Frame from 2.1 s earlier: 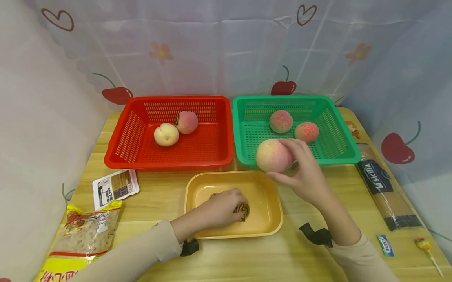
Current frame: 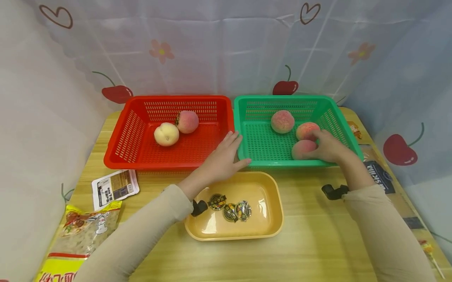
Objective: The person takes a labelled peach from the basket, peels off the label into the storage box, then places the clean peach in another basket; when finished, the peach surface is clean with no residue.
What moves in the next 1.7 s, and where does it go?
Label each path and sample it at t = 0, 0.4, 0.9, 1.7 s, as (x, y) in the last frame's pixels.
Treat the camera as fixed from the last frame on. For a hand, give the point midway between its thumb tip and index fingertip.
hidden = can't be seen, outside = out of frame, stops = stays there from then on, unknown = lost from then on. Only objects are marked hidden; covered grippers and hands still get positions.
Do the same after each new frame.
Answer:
left hand: (248, 147) (233, 144) (162, 135) (136, 143)
right hand: (304, 146) (299, 134) (249, 126) (185, 113)

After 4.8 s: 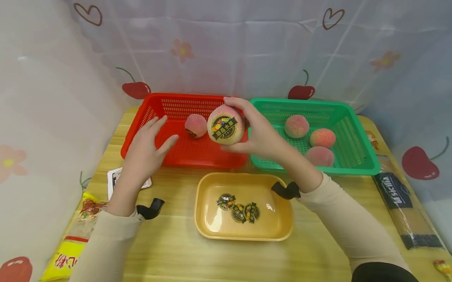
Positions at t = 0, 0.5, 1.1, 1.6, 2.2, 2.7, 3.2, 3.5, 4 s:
pale yellow peach with pink blush: hidden (236, 138) (238, 142) (247, 140) (262, 144) (266, 149) (286, 149) (291, 140) (278, 134)
black and gold fruit label: hidden (233, 140) (236, 148) (235, 164) (227, 219) stops

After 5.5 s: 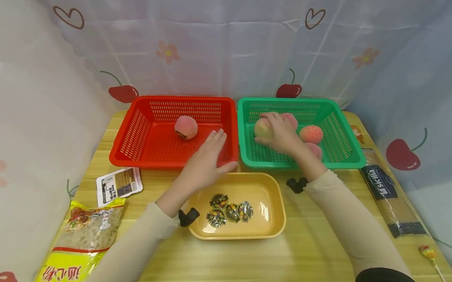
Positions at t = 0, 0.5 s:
left hand: (232, 148) (161, 142)
right hand: (259, 127) (221, 119)

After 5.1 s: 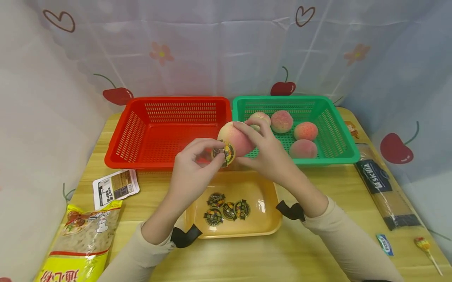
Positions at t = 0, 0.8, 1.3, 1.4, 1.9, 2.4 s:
pink peach with cream patch: (236, 139) (263, 141) (264, 147) (266, 147) (276, 143) (268, 140)
black and gold fruit label: (225, 154) (247, 206) (252, 211) stops
left hand: (228, 153) (252, 206) (256, 210) (256, 208) (246, 162) (247, 149)
right hand: (236, 143) (262, 143) (264, 149) (264, 149) (274, 143) (267, 138)

